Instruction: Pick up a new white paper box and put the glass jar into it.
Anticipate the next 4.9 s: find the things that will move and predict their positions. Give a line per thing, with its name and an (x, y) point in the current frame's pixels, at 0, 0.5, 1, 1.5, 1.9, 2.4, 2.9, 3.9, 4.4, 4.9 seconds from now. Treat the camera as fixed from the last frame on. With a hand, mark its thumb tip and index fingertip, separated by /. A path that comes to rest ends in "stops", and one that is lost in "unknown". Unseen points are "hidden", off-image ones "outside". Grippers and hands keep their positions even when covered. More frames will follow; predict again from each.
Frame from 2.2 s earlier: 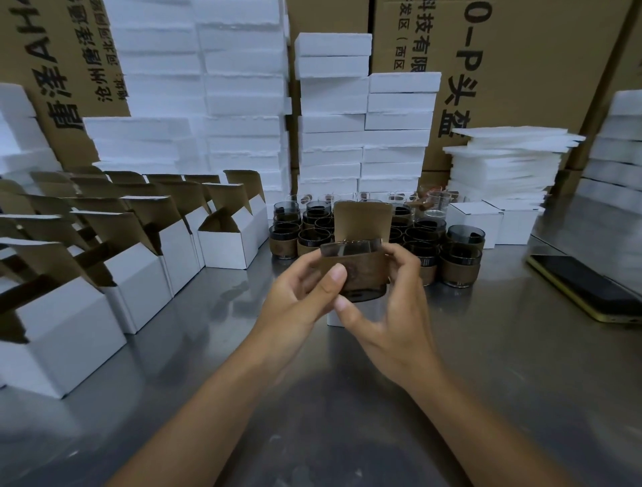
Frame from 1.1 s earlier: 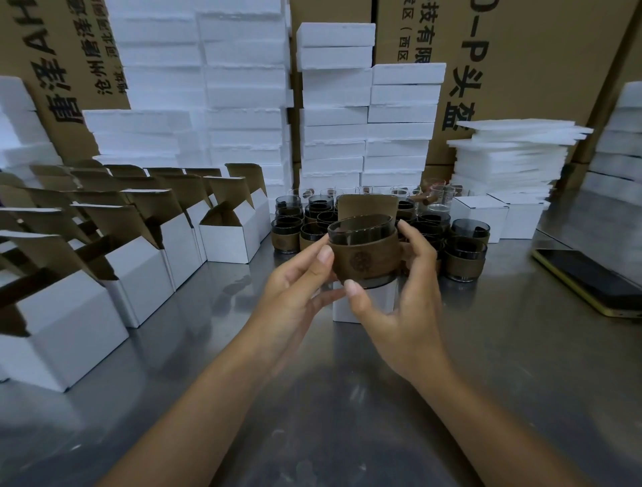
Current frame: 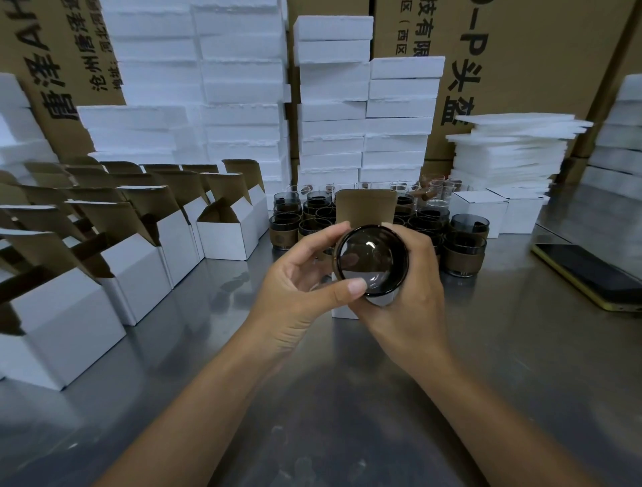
glass jar with brown sleeve: (370, 260) (365, 255) (369, 253) (368, 259) (367, 241) (374, 231) (370, 242) (357, 278) hidden hidden
left hand: (368, 291)/(355, 227) (340, 243)/(347, 221) (346, 258)/(346, 234) (347, 253)/(349, 235) (331, 254)/(340, 226) (358, 293)/(364, 267) (354, 290)/(347, 290) (358, 284)/(347, 288) (343, 270)/(324, 233) (310, 245)/(335, 254)
right hand: (343, 282)/(382, 223) (327, 293)/(374, 222) (368, 267)/(369, 222) (378, 252)/(362, 222) (340, 274)/(385, 217) (353, 263)/(395, 206) (354, 267)/(389, 216) (368, 261)/(359, 264) (373, 267)/(391, 221) (388, 251)/(373, 265)

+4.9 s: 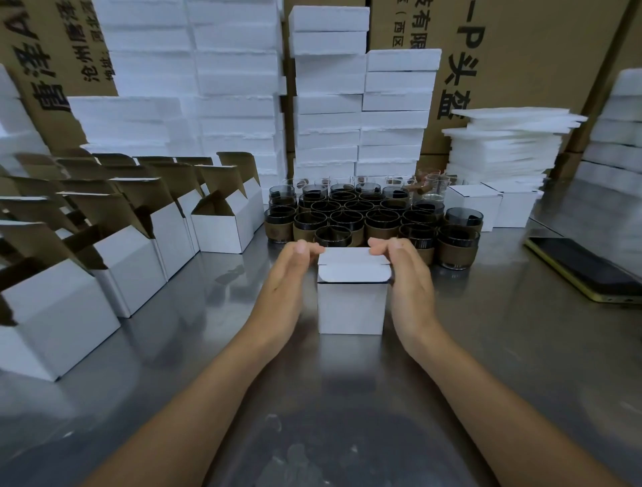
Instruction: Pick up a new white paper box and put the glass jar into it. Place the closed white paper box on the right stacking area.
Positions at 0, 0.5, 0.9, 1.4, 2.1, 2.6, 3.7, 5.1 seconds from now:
white paper box: (352, 292) (345, 296) (344, 293) (339, 291) (433, 189) (530, 210) (524, 210) (524, 210)
left hand: (304, 237)/(329, 246) (332, 259)/(324, 252) (331, 274)/(322, 233) (326, 278)/(329, 253) (319, 258)/(321, 254) (317, 278)/(325, 268) (331, 268)/(329, 264) (217, 202)/(221, 198)
right hand: (381, 243)/(367, 256) (363, 246)/(362, 251) (359, 265)/(351, 252) (316, 299)/(343, 248) (420, 195)/(454, 153) (514, 205)/(561, 179) (424, 129)/(429, 114) (358, 279)/(355, 281)

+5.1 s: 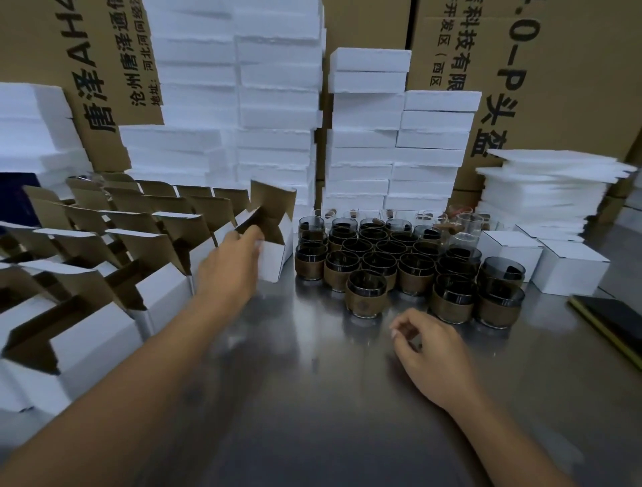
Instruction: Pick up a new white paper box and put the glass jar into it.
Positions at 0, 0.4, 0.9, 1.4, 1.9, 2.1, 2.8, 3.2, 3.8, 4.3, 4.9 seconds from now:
white paper box: (259, 251) (362, 307) (378, 337) (372, 339) (368, 336) (367, 329) stops
glass jar with brown sleeve: (366, 293) hidden hidden hidden (444, 289) (455, 293) (412, 318) (420, 314) (429, 318) (423, 324) (407, 316)
left hand: (255, 242)/(257, 237) (362, 292)/(362, 287) (359, 301)/(360, 297) (359, 315)/(360, 303) (358, 312)/(356, 293) (356, 308)/(332, 274) (385, 321)/(397, 350) (381, 323)/(397, 334) (376, 318)/(400, 317) (378, 312)/(410, 337) (381, 322)/(395, 301)
right hand: (393, 333)/(392, 338) (382, 342)/(409, 279) (403, 315)/(393, 278) (384, 321)/(391, 298) (421, 287)/(445, 275) (446, 285)/(483, 264) (428, 312)/(412, 286) (452, 292)/(410, 297) (432, 299)/(441, 278) (385, 332)/(437, 278) (379, 334)/(431, 277)

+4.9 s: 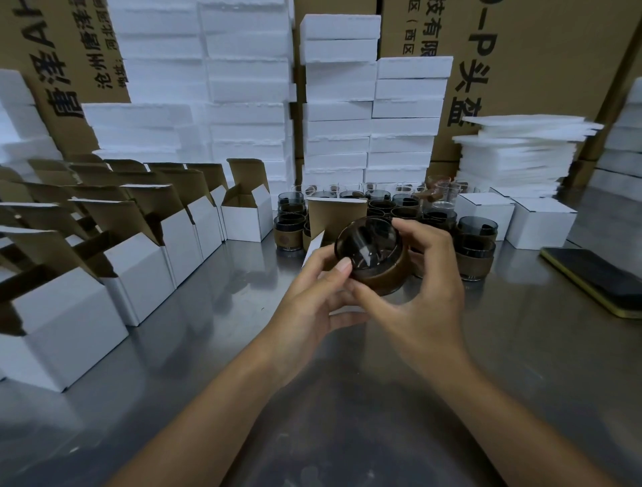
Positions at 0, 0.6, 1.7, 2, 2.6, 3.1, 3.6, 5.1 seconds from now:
white paper box: (326, 256) (326, 256) (326, 256) (326, 256) (340, 287) (365, 303) (365, 306) (358, 313)
glass jar with brown sleeve: (373, 256) (370, 253) (385, 256) (372, 259) (359, 257) (377, 246) (368, 266) hidden
left hand: (348, 264)/(364, 248) (355, 274)/(352, 235) (358, 284)/(368, 233) (336, 273)/(349, 236) (331, 272)/(332, 270) (353, 284)/(347, 291) (357, 288)/(346, 294) (317, 243)/(333, 262)
right hand: (347, 277)/(394, 216) (348, 276)/(390, 219) (418, 230)/(363, 247) (374, 263)/(384, 230) (341, 283)/(372, 226) (361, 264)/(384, 222) (358, 278)/(362, 271) (355, 271)/(352, 255)

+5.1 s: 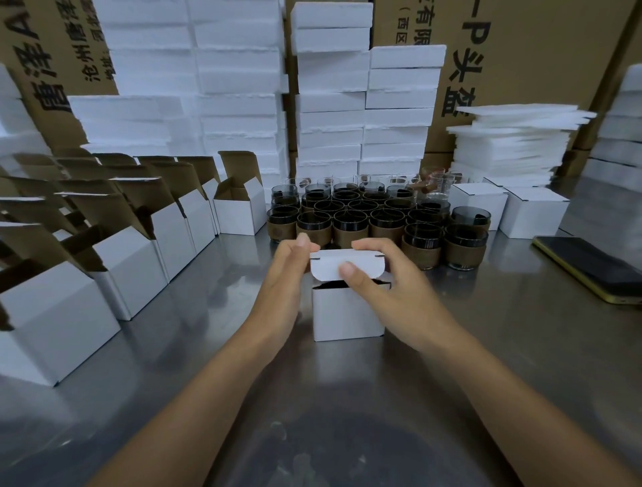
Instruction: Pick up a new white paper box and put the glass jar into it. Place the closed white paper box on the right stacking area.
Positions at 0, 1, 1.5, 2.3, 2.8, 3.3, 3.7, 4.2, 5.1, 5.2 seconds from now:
white paper box: (349, 301) (347, 293) (551, 175) (519, 226) (505, 220) stops
white paper box: (240, 207) (240, 207) (240, 207) (240, 207) (240, 207) (240, 207) (240, 207) (240, 207) (253, 154) (276, 155)
left hand: (308, 233)/(325, 252) (322, 258)/(316, 242) (296, 244)/(307, 244) (313, 253)/(321, 249) (316, 257)/(325, 252) (316, 255)/(327, 254) (305, 258)/(310, 255) (238, 225)/(241, 217) (247, 154)/(248, 153) (267, 157)/(268, 150)
right hand: (346, 260)/(344, 245) (323, 298)/(371, 229) (551, 172)/(625, 133) (489, 225)/(542, 199) (475, 219)/(522, 198) (474, 165)/(507, 147) (349, 265)/(346, 263) (355, 275)/(353, 275) (358, 273)/(356, 273) (360, 271)/(357, 270)

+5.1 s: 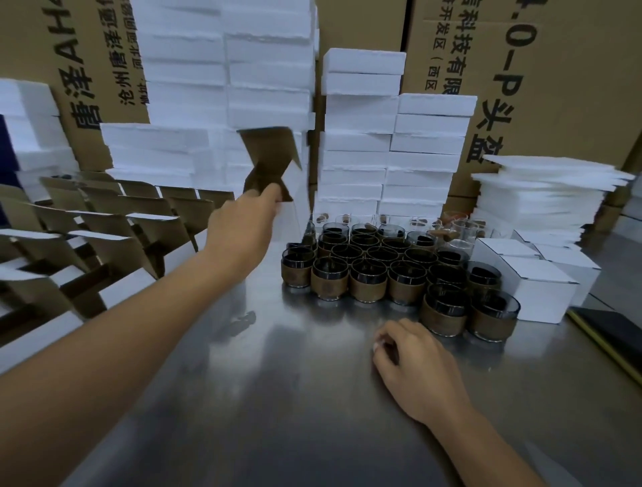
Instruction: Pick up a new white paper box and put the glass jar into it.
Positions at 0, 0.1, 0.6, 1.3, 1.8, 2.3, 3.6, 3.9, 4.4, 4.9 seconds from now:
white paper box: (275, 204) (300, 212) (359, 353) (358, 372) stops
glass jar with brown sleeve: (444, 310) (444, 310) (447, 310) (435, 326) (439, 313) (388, 362) (391, 341) (390, 347) (389, 357) (392, 353)
left hand: (269, 201)/(270, 199) (290, 210)/(291, 203) (339, 377)/(348, 357) (392, 381)/(396, 383) (363, 352)/(358, 374) (391, 386)/(387, 367) (366, 360)/(370, 349) (360, 347)/(371, 351) (354, 341)/(386, 344) (363, 355)/(376, 332)
right hand: (376, 339)/(373, 338) (378, 337)/(375, 334) (433, 324)/(447, 295) (415, 323)/(445, 326) (464, 309)/(437, 303) (400, 366)/(379, 337) (409, 336)/(371, 337) (380, 372)/(396, 322) (355, 400)/(406, 337) (368, 398)/(402, 331)

